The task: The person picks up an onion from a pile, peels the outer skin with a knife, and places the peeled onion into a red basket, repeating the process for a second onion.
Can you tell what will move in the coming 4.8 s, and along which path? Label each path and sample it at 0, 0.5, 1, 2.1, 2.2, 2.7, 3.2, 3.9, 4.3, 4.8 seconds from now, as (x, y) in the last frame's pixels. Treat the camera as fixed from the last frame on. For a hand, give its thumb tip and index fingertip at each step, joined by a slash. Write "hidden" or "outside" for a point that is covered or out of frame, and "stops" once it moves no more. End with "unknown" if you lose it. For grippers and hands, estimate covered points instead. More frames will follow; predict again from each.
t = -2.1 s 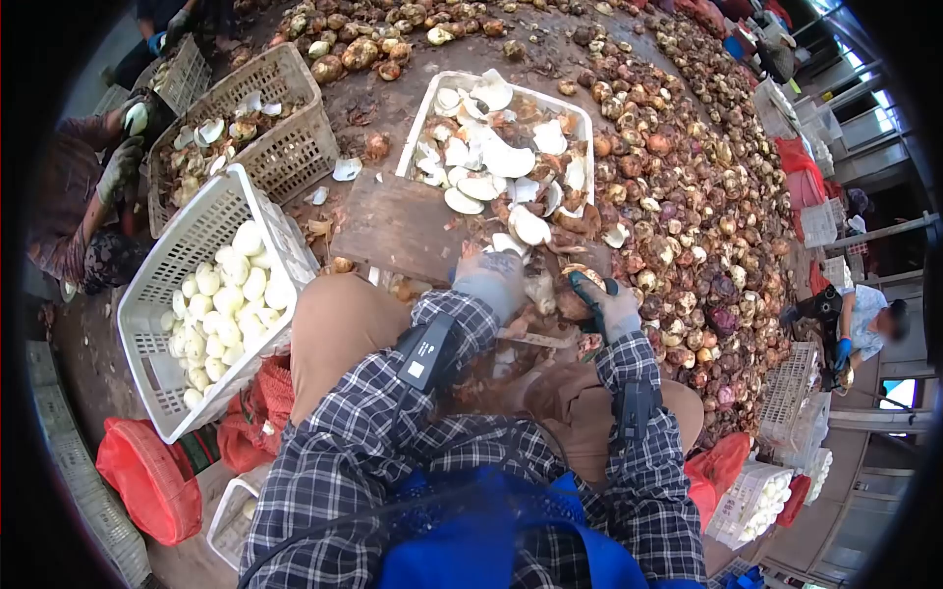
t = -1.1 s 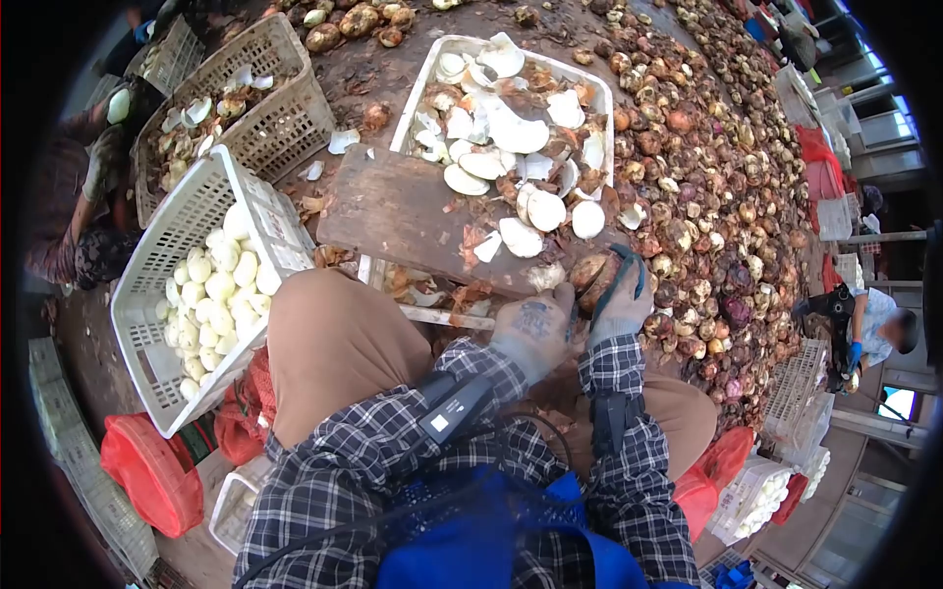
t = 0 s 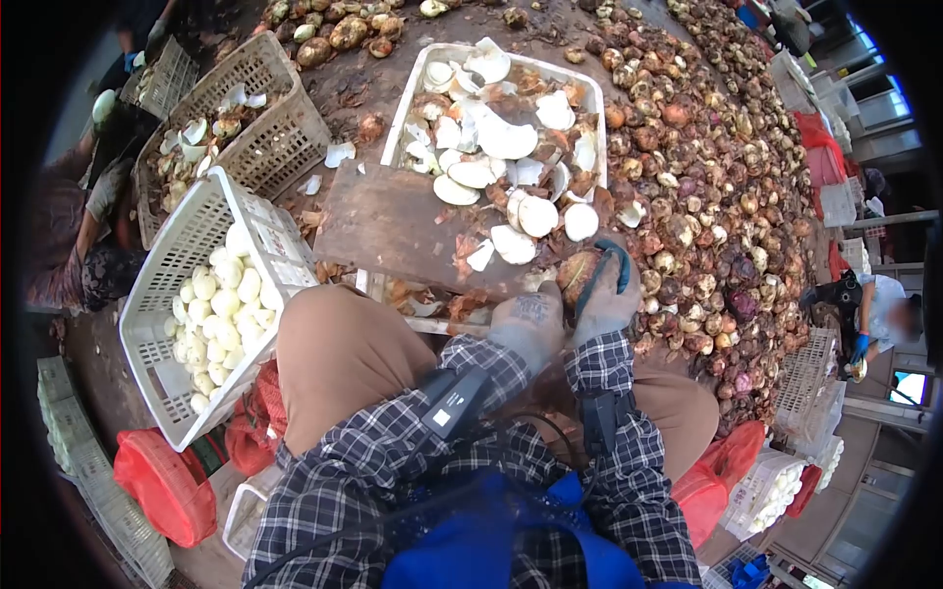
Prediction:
knife with wooden handle: hidden hidden (571, 195) (690, 265) (698, 261) (693, 259) (674, 267) (655, 229) (650, 219) (605, 151)
large yellow-white onion: (585, 275) (596, 286) (669, 256) (722, 229) (735, 234) (745, 230) (735, 225) (716, 231) (710, 230) (696, 227)
left hand: (557, 325)/(541, 305) (549, 332)/(534, 318) (602, 251)/(587, 206) (657, 294)/(682, 251) (653, 302)/(682, 257) (640, 300)/(674, 248) (624, 310)/(653, 247) (600, 253)/(631, 185) (606, 246)/(639, 178) (629, 206)/(608, 162)
right hand: (612, 257)/(611, 246) (579, 305)/(629, 252) (723, 266)/(678, 224) (770, 284)/(731, 208) (771, 278)/(745, 201) (756, 263)/(768, 189) (778, 252)/(752, 204) (762, 244)/(728, 199) (747, 247)/(722, 205) (745, 244)/(716, 201)

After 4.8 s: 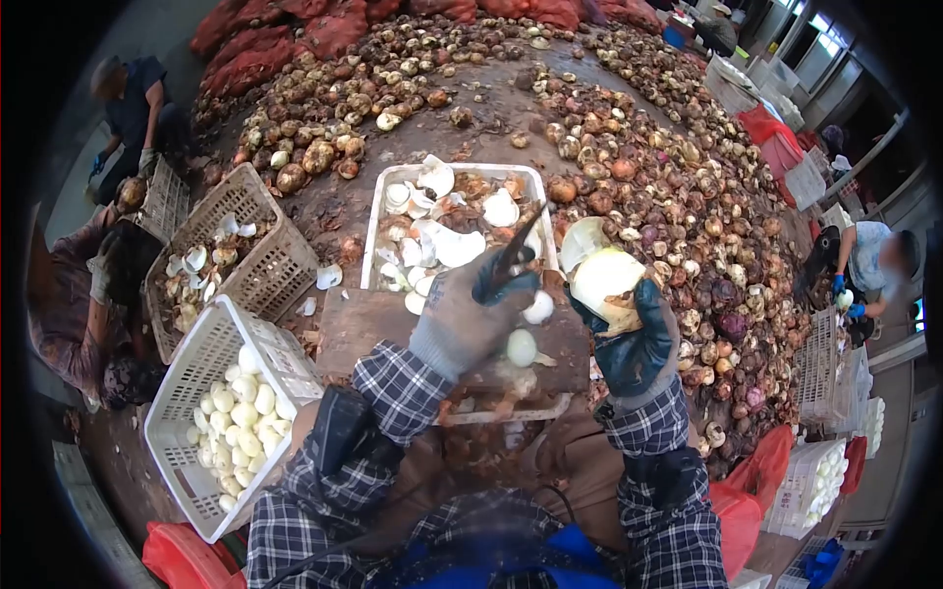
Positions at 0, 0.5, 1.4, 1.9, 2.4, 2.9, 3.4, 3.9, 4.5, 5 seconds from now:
knife with wooden handle: (511, 253) (505, 245) (583, 314) (527, 254) (520, 289) (562, 321) (553, 316) (544, 305) (493, 253) (488, 269)
large yellow-white onion: (610, 289) (570, 300) (629, 284) (607, 291) (573, 310) (601, 303) (603, 303) (596, 307) (587, 320) (605, 300)
left hand: (536, 294)/(520, 260) (539, 284)/(517, 260) (544, 331)/(552, 281) (569, 297)/(549, 267) (533, 294)/(519, 277) (509, 333)/(531, 293) (511, 335)/(518, 299) (502, 332)/(507, 306) (505, 294)/(508, 277) (504, 296)/(489, 249)
right hand: (656, 288)/(628, 258) (601, 315)/(587, 266) (674, 291)/(629, 254) (650, 293)/(614, 258) (588, 333)/(577, 273) (603, 333)/(611, 252) (607, 338)/(613, 255) (587, 332)/(604, 255) (636, 329)/(579, 257) (669, 281)/(595, 261)

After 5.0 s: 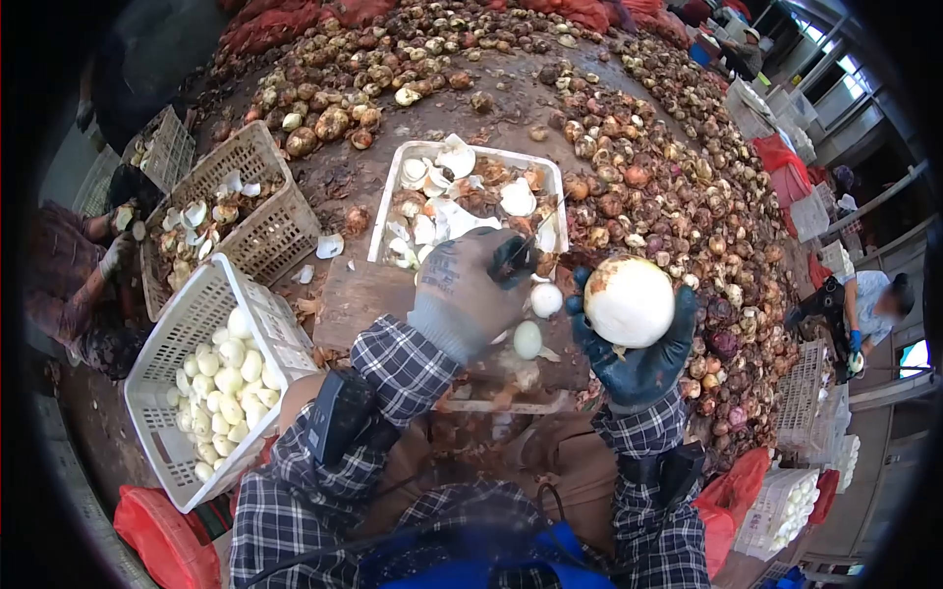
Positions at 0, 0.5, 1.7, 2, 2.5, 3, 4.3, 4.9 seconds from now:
knife with wooden handle: (519, 256) (563, 290) (581, 315) (564, 285) (586, 319) (588, 319) (576, 309) (588, 325)
large yellow-white onion: (629, 302) (617, 277) (626, 285) (633, 286) (643, 286) (651, 287) (627, 287) (634, 289)
left hand: (533, 286)/(521, 236) (596, 342)/(569, 275) (550, 327)/(559, 283) (547, 315)/(537, 280) (553, 351)/(571, 286) (550, 349)/(573, 285) (542, 333)/(556, 290) (548, 352)/(571, 296)
right hand: (693, 292)/(623, 262) (630, 299)/(635, 254) (665, 295)/(632, 264) (675, 296)/(641, 260) (664, 326)/(656, 263) (646, 321)/(677, 259) (637, 313)/(645, 256) (679, 295)/(647, 264)

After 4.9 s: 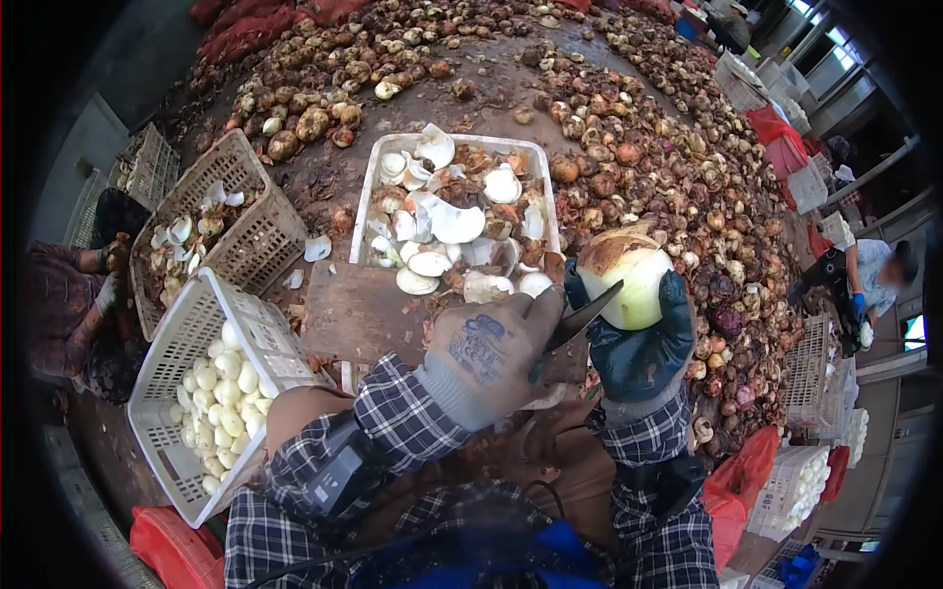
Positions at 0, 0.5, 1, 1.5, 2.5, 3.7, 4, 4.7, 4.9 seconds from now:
knife with wooden handle: (575, 321) (561, 300) (491, 275) (494, 285) (500, 249) (562, 293) (521, 289) (502, 262) (482, 259)
large yellow-white onion: (625, 278) (620, 280) (619, 276) (616, 278) (563, 306) (617, 274) (581, 303) (571, 304) (580, 280)
left hand: (532, 352)/(554, 290) (525, 326)/(542, 248) (518, 299)/(524, 279) (524, 267)/(528, 257) (521, 273)/(513, 215) (529, 343)/(537, 293) (534, 315)/(535, 253) (517, 299)/(511, 258) (520, 284)/(504, 240)
right hand: (675, 283)/(638, 249) (662, 295)/(635, 257) (676, 279)/(631, 241) (678, 286)/(623, 227) (557, 335)/(570, 251) (644, 287)/(627, 244) (599, 329)/(583, 253) (618, 298)/(569, 252) (612, 278)/(587, 249)

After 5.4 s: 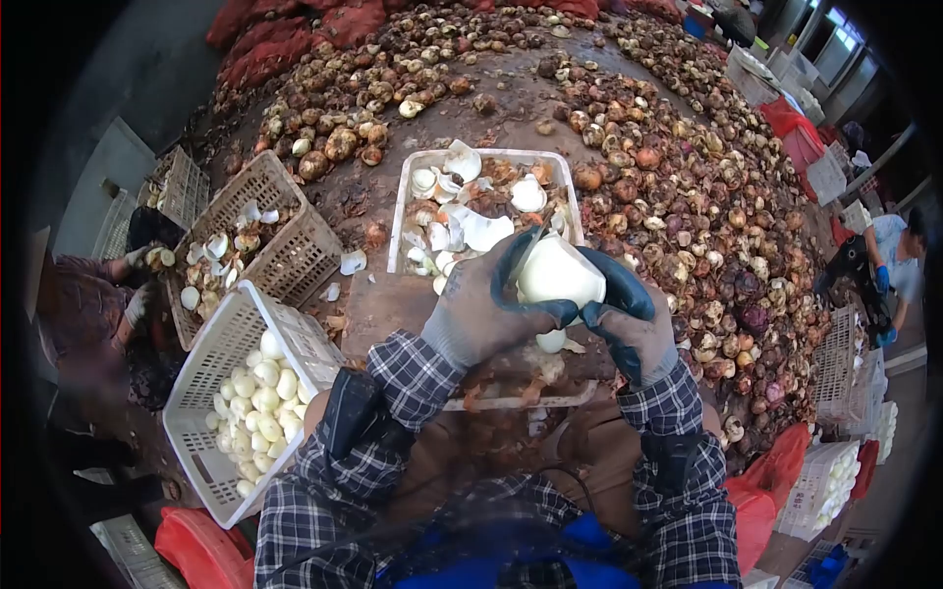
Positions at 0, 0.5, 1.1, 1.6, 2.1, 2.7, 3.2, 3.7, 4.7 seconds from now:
knife with wooden handle: (519, 265) (498, 279) (500, 278) (505, 283) (482, 337) (531, 337) (492, 273) (494, 270) (498, 265)
large yellow-white onion: (560, 278) (551, 273) (553, 281) (549, 284) (497, 246) (786, 421) hidden hidden hidden
left hand: (558, 314)/(532, 236) (531, 279)/(537, 263) (515, 260)/(525, 260) (552, 289)/(548, 260) (435, 222)/(497, 221) (561, 266)/(575, 266) (521, 269)/(517, 243) (504, 283)/(504, 273) (511, 283)/(504, 271)
right hand: (595, 314)/(587, 252) (598, 306)/(589, 263) (595, 314)/(589, 267) (577, 328)/(582, 265) (591, 283)/(622, 240) (800, 429)/(792, 405) (765, 493)/(777, 498) (603, 348)/(611, 320) (574, 327)/(603, 319)

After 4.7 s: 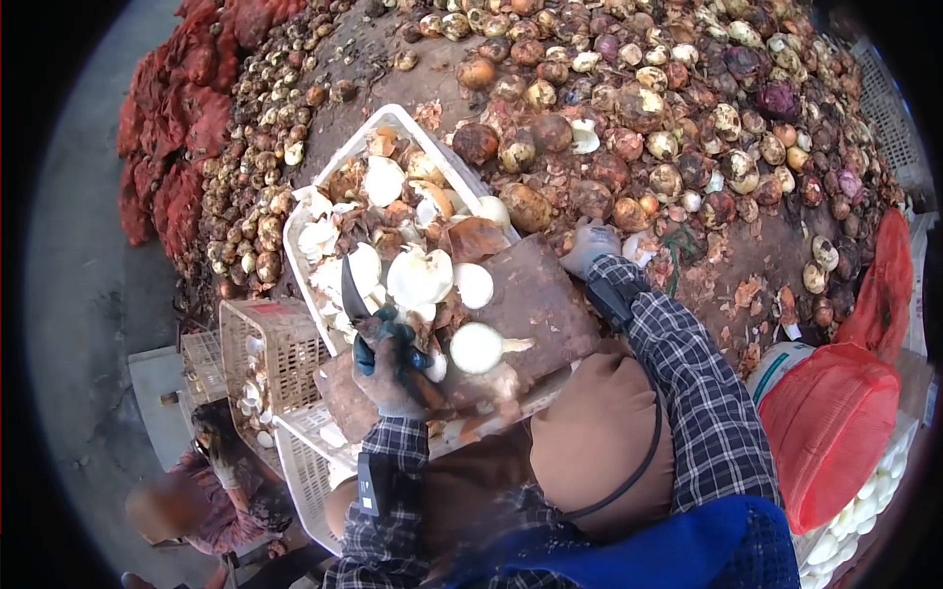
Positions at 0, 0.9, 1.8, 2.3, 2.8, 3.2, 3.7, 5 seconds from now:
knife with wooden handle: (365, 321) (367, 312) (362, 307) (328, 315) (420, 391) (410, 348) (428, 381) (467, 404)
large reddish-brown onion: (569, 243) (566, 257) (581, 259) (611, 181) (497, 328) (455, 324) (488, 337) (478, 352)
left hand: (388, 331)/(384, 313) (394, 335)/(389, 316) (397, 333)/(389, 318) (354, 321)/(351, 309) (448, 416)/(436, 388) (448, 367)/(420, 343) (442, 392)/(429, 369) (495, 437)/(458, 408)
right hand: (557, 257)/(592, 219) (554, 231)/(568, 230) (586, 225)/(565, 224) (688, 124)/(606, 121) (463, 304)/(480, 261) (467, 318)/(475, 253) (495, 303)/(493, 259) (487, 323)/(484, 275)

